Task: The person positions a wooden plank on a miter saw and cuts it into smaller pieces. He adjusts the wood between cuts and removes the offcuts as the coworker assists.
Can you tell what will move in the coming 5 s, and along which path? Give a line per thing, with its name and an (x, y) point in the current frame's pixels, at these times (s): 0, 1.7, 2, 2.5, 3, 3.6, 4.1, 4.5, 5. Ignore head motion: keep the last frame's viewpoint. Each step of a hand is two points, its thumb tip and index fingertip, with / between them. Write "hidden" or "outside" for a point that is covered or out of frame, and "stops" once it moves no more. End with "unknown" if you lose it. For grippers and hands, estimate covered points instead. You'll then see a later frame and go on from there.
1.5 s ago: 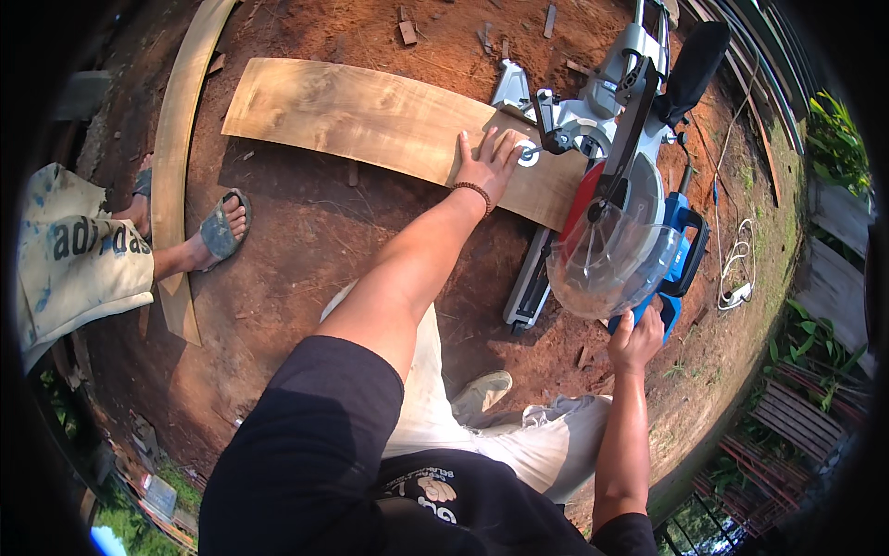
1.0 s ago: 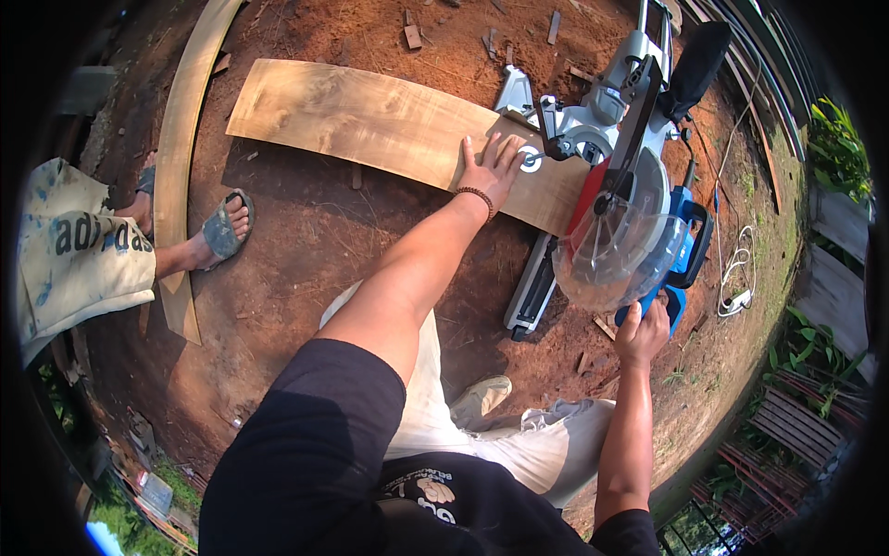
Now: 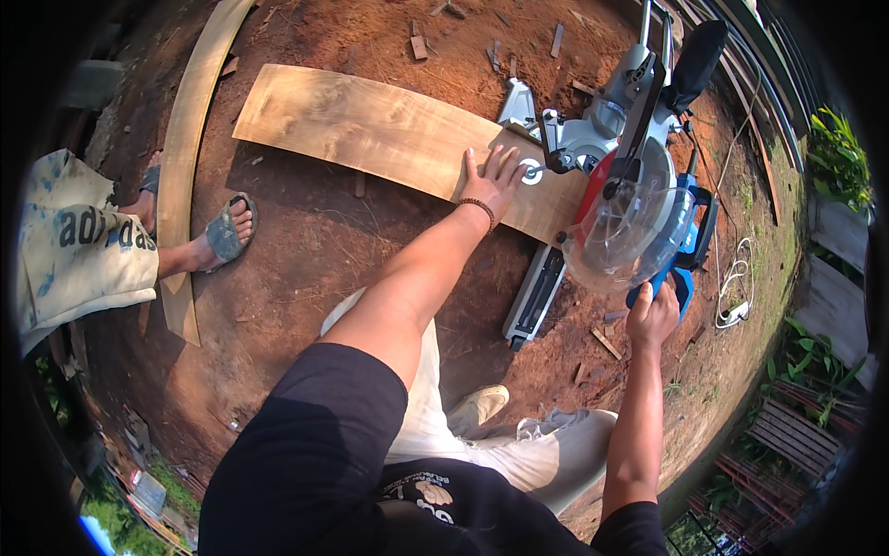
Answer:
blue and grey miter saw head: (646, 208) (675, 266) (713, 216) (722, 205) stops
hold-down clamp with black knob: (557, 158) (557, 158) (557, 158) (559, 146) (556, 153) (550, 148) stops
right hand: (645, 285)/(646, 286) (771, 352)/(757, 348) (852, 261)/(838, 259) (849, 270)/(839, 268) (460, 400)/(471, 390) (456, 391)/(459, 374) stops

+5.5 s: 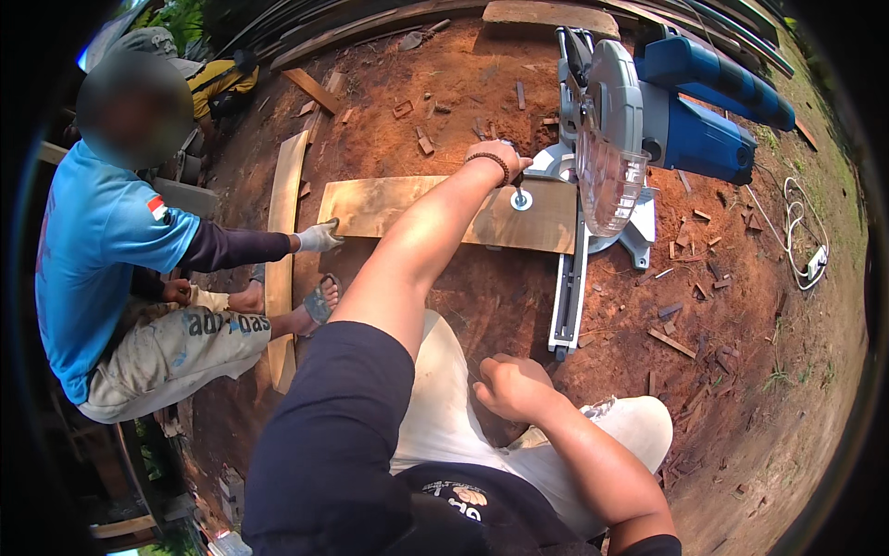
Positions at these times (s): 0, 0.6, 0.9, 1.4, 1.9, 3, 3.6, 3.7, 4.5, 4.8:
hold-down clamp with black knob: (514, 167) (505, 172) (505, 173) (498, 175) (500, 177) (500, 177) (491, 175) (488, 175) (482, 173) (494, 172)
left hand: (536, 162)/(502, 168) (511, 184)/(504, 174) (513, 188)/(503, 173) (512, 202)/(489, 180) (436, 219)/(413, 207) (509, 203)/(487, 176) (502, 197)/(494, 199) (498, 197)/(490, 200) (501, 219)/(493, 197) (508, 223)/(498, 195)
right hand: (479, 387)/(493, 379) (494, 392)/(508, 385) (477, 392)/(489, 381) (490, 399)/(503, 389) (487, 399)/(500, 388) (491, 398)/(502, 386) (493, 399)/(503, 388) (496, 401)/(505, 390) (490, 197)/(515, 192) (491, 179)/(512, 166)

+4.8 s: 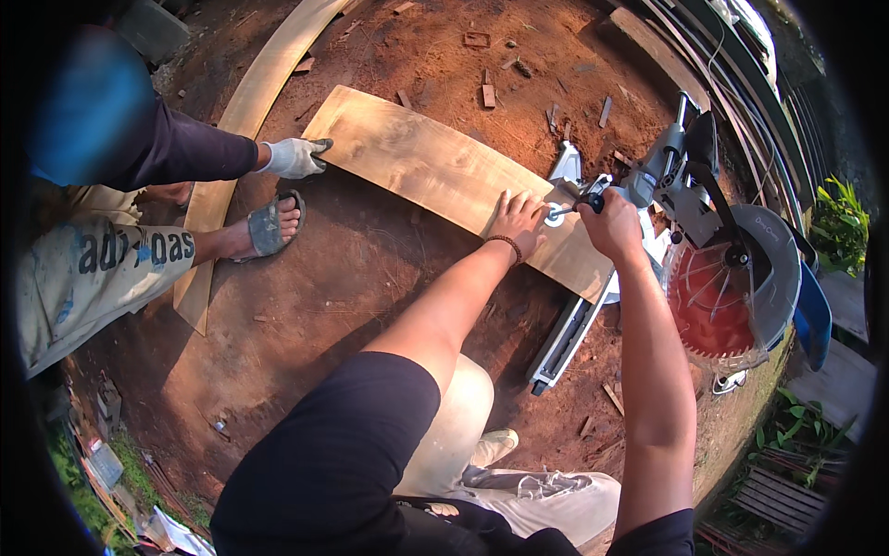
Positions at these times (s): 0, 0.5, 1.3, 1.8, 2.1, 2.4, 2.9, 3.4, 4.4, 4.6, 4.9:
short knotty wooden plank: (458, 178) (458, 178) (463, 176) (461, 180) (458, 166) (443, 167) (386, 178) (395, 160) hidden hidden hidden
left hand: (543, 238)/(547, 203) (547, 238)/(548, 204) (524, 239)/(521, 226) (478, 220)/(472, 223) (470, 203)/(468, 202) (446, 204)/(446, 201) (350, 199)/(353, 196) (399, 178)/(376, 194) (591, 175)/(578, 158) (569, 193)/(565, 179) (576, 198)/(575, 183)
right hand: (580, 204)/(601, 203) (585, 214)/(592, 199) (585, 216)/(592, 188) (586, 206)/(583, 187) (585, 211)/(583, 188) (561, 289)/(587, 263) (465, 330)/(479, 297) (539, 413)/(555, 375) (550, 422)/(556, 380) stops

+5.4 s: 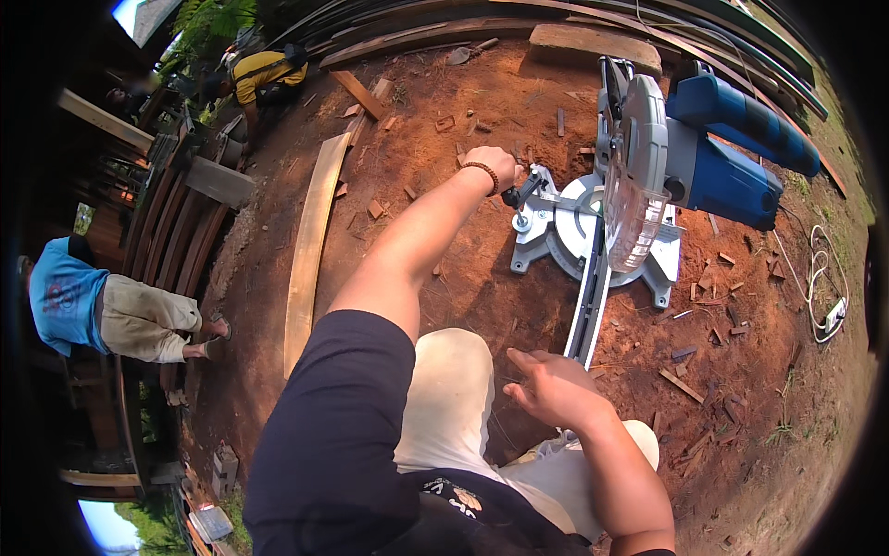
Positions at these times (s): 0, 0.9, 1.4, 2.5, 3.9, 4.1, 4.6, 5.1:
long pale wooden plank: (308, 243) (308, 243) (308, 243) (300, 271) (316, 289) (307, 259) (500, 95) (599, 335)
left hand: (520, 173)/(503, 169) (521, 191)/(497, 187) (495, 158)/(480, 173) (327, 344)/(312, 340) (314, 338)/(316, 349) (310, 340)/(312, 346) (289, 289)/(272, 284) (361, 297)/(352, 279)
right hand: (512, 389)/(517, 351) (505, 389)/(511, 354) (509, 384)/(513, 349) (611, 348)/(617, 333) (421, 305)/(432, 294) (390, 272)/(404, 259) outside/(394, 16) (665, 330)/(648, 292)

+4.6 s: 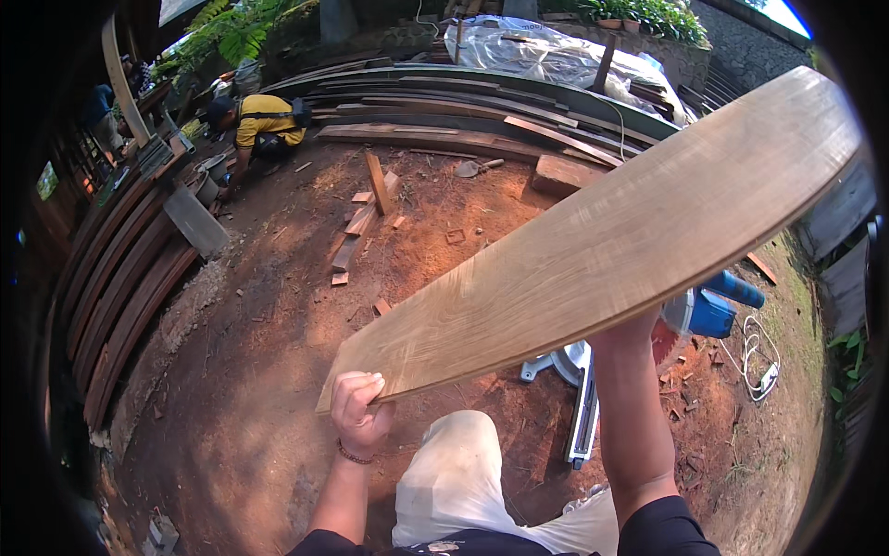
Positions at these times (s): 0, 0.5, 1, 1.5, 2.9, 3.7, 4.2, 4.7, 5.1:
long pale wooden plank: (597, 257) (714, 437) (700, 444) (695, 446) (525, 365) (576, 339) (568, 324) (550, 337) (550, 335)
left hand: (394, 392)/(381, 385) (477, 403)/(491, 388) (522, 440)/(554, 419) (603, 387)/(589, 364) (509, 372)/(484, 366) (519, 331)/(494, 329) (512, 319)/(493, 313) (415, 346)/(417, 352) (428, 353)/(425, 353)
right hand: (671, 227)/(600, 199) (676, 404)/(654, 386) (634, 395)/(618, 384) (607, 397)/(594, 389) (542, 379)/(558, 368) (564, 407)/(591, 390) (567, 410)/(589, 387) (568, 409)/(590, 385) (576, 401)/(597, 385)

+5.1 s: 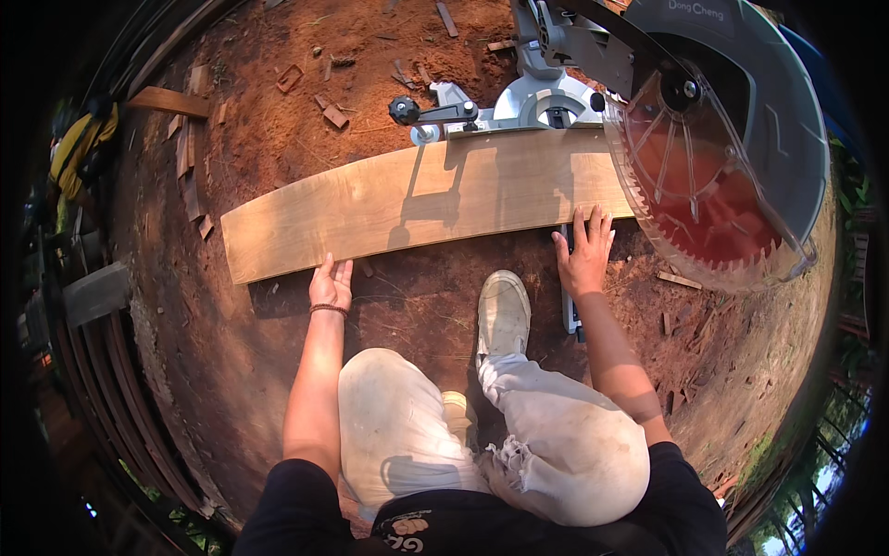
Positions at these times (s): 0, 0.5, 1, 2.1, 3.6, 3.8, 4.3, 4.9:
long pale wooden plank: (461, 186) (460, 186) (454, 187) (410, 193) (409, 198) (405, 199) (408, 200) hidden
blue and grey miter saw head: (718, 118) (718, 118) (711, 139) (652, 199) (642, 176) (638, 167) (651, 160) (641, 165)
left hand: (328, 252)/(326, 251) (335, 251)/(332, 250) (337, 249)/(336, 245) (340, 238)/(342, 235) (505, 231)/(518, 180) (505, 226)/(517, 181) (515, 213)/(517, 181) unknown
right hand: (554, 236)/(579, 205) (582, 288)/(585, 253) unknown

